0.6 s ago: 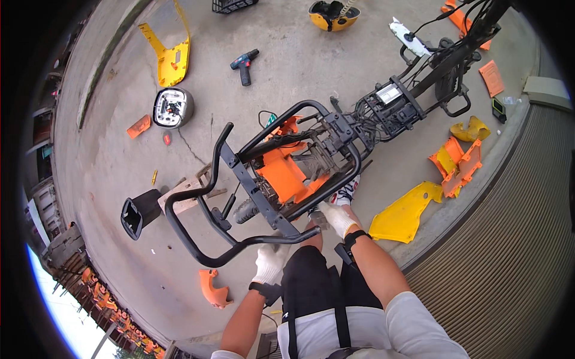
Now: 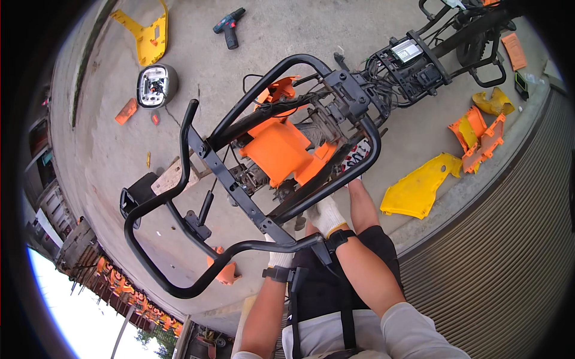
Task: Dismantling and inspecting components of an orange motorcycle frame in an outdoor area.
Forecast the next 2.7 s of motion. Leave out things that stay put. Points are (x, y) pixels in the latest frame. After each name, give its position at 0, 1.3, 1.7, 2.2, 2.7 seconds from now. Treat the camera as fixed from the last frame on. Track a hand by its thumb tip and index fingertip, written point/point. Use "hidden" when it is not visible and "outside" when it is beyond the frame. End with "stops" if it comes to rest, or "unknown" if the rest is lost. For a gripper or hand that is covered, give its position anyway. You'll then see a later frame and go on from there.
orange plastic inner fender: (283, 154) (283, 154) (283, 154) (283, 154) (284, 138)
left hand: (288, 218)/(289, 213) (310, 210)/(307, 203) (310, 210)/(303, 201) (321, 212)/(316, 199) (311, 234)/(310, 229)
right hand: (314, 183)/(309, 183) (325, 173)/(317, 172) (325, 181)/(319, 179) (351, 192)/(345, 191) (266, 170)/(281, 164)

